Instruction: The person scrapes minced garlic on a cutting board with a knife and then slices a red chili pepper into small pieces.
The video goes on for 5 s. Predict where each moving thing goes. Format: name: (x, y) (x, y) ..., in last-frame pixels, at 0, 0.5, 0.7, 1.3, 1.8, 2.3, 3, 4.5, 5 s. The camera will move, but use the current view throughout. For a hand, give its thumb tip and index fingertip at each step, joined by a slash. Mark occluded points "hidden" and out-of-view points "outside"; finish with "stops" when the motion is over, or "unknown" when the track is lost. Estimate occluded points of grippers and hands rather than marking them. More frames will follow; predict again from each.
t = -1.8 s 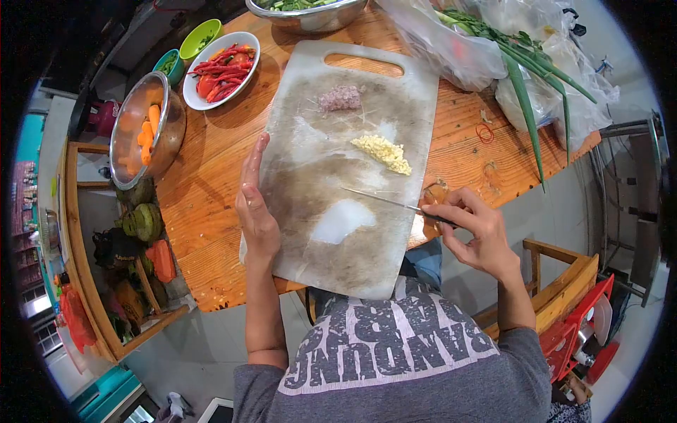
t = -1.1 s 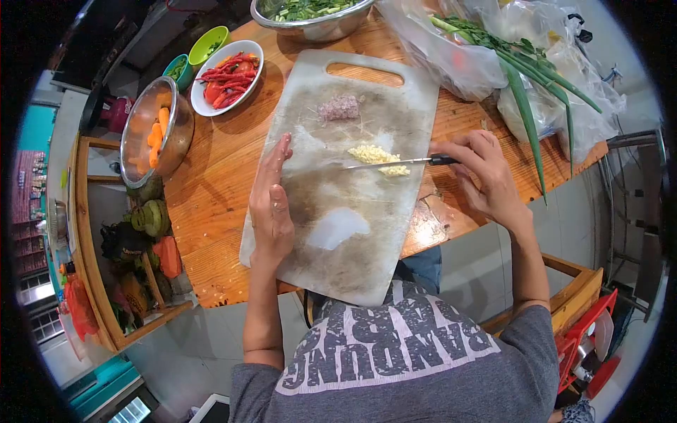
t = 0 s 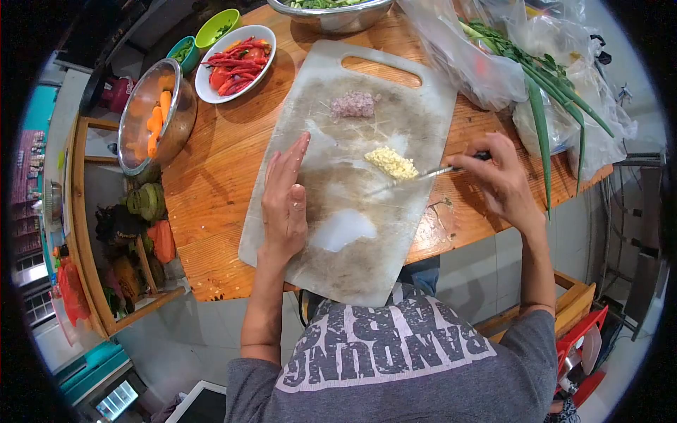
kitchen knife with black handle: (427, 174) (431, 152) (432, 171) (426, 168) (420, 168) (429, 170) (459, 179) (423, 182) (421, 183)
pile of minced garlic: (391, 163) (390, 152) (390, 152) (390, 152) (393, 150) (399, 151) (393, 152) stops
right hand: (477, 178)/(456, 158) (471, 160)/(451, 139) (474, 179)/(453, 157) (472, 181)/(448, 159) (457, 193)/(458, 173) (466, 197)/(465, 186) (482, 213)/(488, 194) (453, 218)/(452, 196) (449, 218)/(450, 197)

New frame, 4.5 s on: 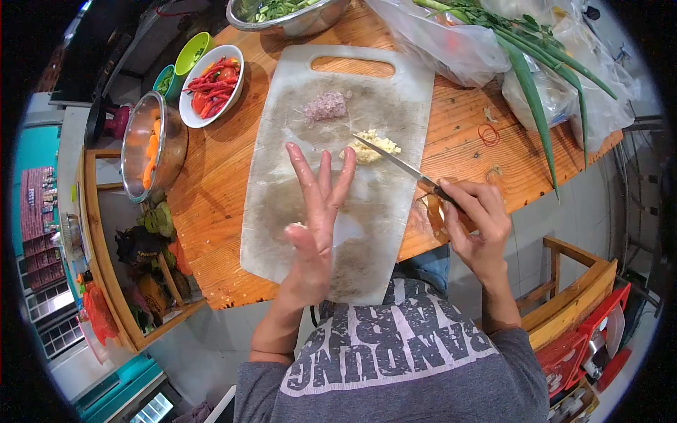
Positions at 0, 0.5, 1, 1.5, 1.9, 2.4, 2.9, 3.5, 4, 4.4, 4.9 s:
kitchen knife with black handle: (414, 172) (412, 174) (413, 172) (407, 183) (414, 180) (415, 177) (414, 181) (408, 186) (423, 181) (406, 175) (414, 167)
left hand: (276, 233)/(290, 139) (240, 214)/(287, 143) (339, 263)/(281, 145) (300, 245)/(261, 140) (233, 201)/(268, 139) (236, 177)/(302, 141) (228, 187)/(294, 145) (250, 181)/(336, 144) (334, 152)/(257, 171) (347, 151)/(312, 191) (319, 127)/(225, 85)

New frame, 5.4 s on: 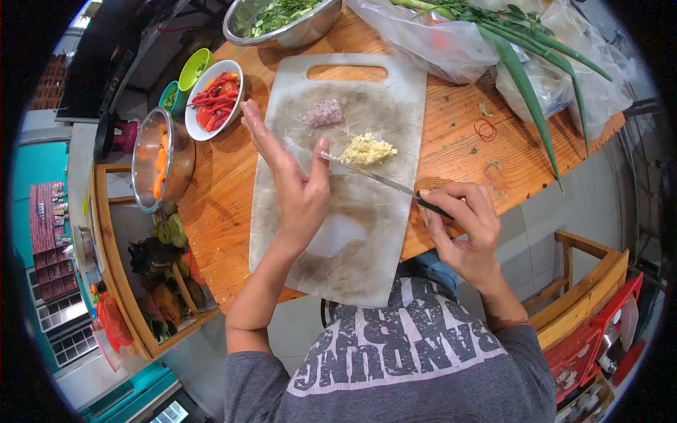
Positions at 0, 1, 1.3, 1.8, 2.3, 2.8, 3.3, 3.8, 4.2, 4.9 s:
kitchen knife with black handle: (394, 185) (396, 193) (401, 186) (420, 171) (419, 170) (453, 159) (404, 162) (437, 131) (431, 130) (398, 79)
left hand: (323, 142)/(246, 102) (302, 145)/(252, 112) (255, 174)/(230, 146) (291, 211)/(279, 180) (350, 205)/(371, 161) (352, 200)/(360, 152) (364, 207)/(370, 157) (294, 213)/(297, 206) (281, 195)/(261, 168) (263, 164)/(248, 142)
right hand: (432, 213)/(427, 193) (435, 213)/(429, 194) (433, 206)/(423, 187) (463, 189)/(449, 172) (460, 198)/(442, 177) (486, 183)/(479, 159) (434, 180)/(428, 157) (471, 151)/(460, 127) (474, 155)/(454, 132) (419, 100)/(419, 80)

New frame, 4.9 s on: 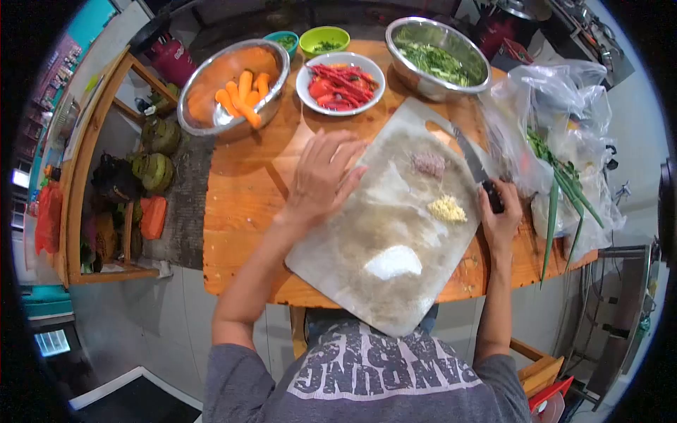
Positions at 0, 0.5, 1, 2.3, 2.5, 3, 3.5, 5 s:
kitchen knife with black handle: (478, 169) (465, 187) (464, 193) (460, 188) (456, 186) (460, 189) (459, 190) (458, 193)
left hand: (358, 170)/(361, 143) (342, 171)/(341, 145) (344, 176)/(350, 153) (329, 99)/(317, 98) (333, 99)/(319, 99) (332, 89)/(343, 70) (322, 91)/(340, 79) (356, 91)/(340, 90)
right hand: (483, 191)/(492, 178) (472, 203)/(483, 196) (464, 220)/(477, 214) (470, 208)/(480, 208) (468, 208)/(477, 205) (470, 209)/(477, 205) (469, 211)/(477, 208) (467, 213)/(476, 211)

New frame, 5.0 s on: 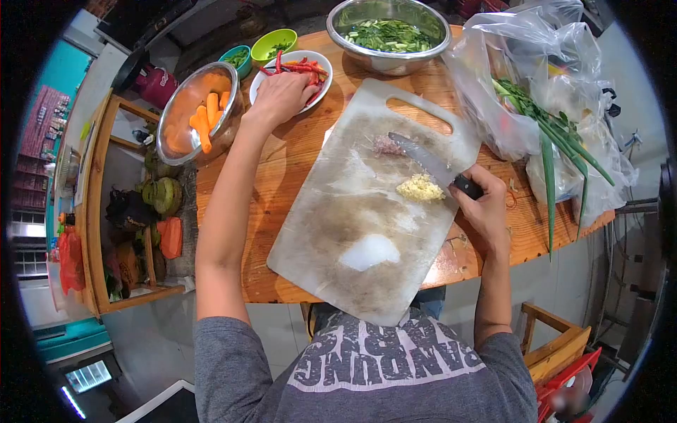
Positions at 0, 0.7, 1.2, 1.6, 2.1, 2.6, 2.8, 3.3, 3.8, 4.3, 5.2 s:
kitchen knife with black handle: (438, 169) (467, 146) (423, 231) (378, 240) (375, 240) (371, 240) (361, 231) (372, 238) (358, 228) (374, 241) (373, 242)
long red chili pepper: hidden (267, 92) (334, 237) (348, 243) (345, 246) (350, 252) stops
left hand: (315, 87)/(302, 89) (277, 89)/(269, 82) (347, 263)/(338, 265) (350, 222)/(347, 205) (346, 231)/(347, 211) (349, 232)/(351, 213) (349, 233)/(352, 217) (345, 231)/(347, 213) (347, 231)/(350, 217) (344, 228)/(346, 215) (344, 227)/(346, 215)
right hand: (452, 188)/(461, 185) (465, 181)/(472, 175) (434, 267)/(437, 236) (397, 272)/(387, 242) (400, 275)/(384, 244) (392, 285)/(376, 245) (381, 273)/(366, 233) (396, 278)/(382, 240) (381, 273)/(367, 230) (396, 279)/(384, 239) (393, 283)/(383, 242)

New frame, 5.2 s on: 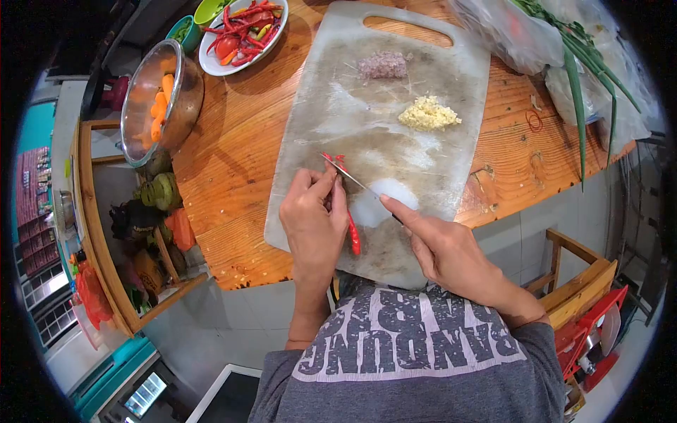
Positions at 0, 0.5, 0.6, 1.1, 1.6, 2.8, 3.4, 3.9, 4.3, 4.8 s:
kitchen knife with black handle: (376, 195) (375, 192) (377, 197) (351, 184) (377, 199) (375, 200) (382, 201) (356, 189) (378, 194) (351, 187)
right hand: (410, 242)/(388, 193) (404, 232)/(384, 185) (408, 238)/(387, 191) (389, 232)/(365, 183) (411, 239)/(389, 194) (408, 242)/(385, 195) (415, 240)/(393, 197) (392, 227)/(367, 183) (411, 237)/(390, 189) (386, 232)/(364, 182)

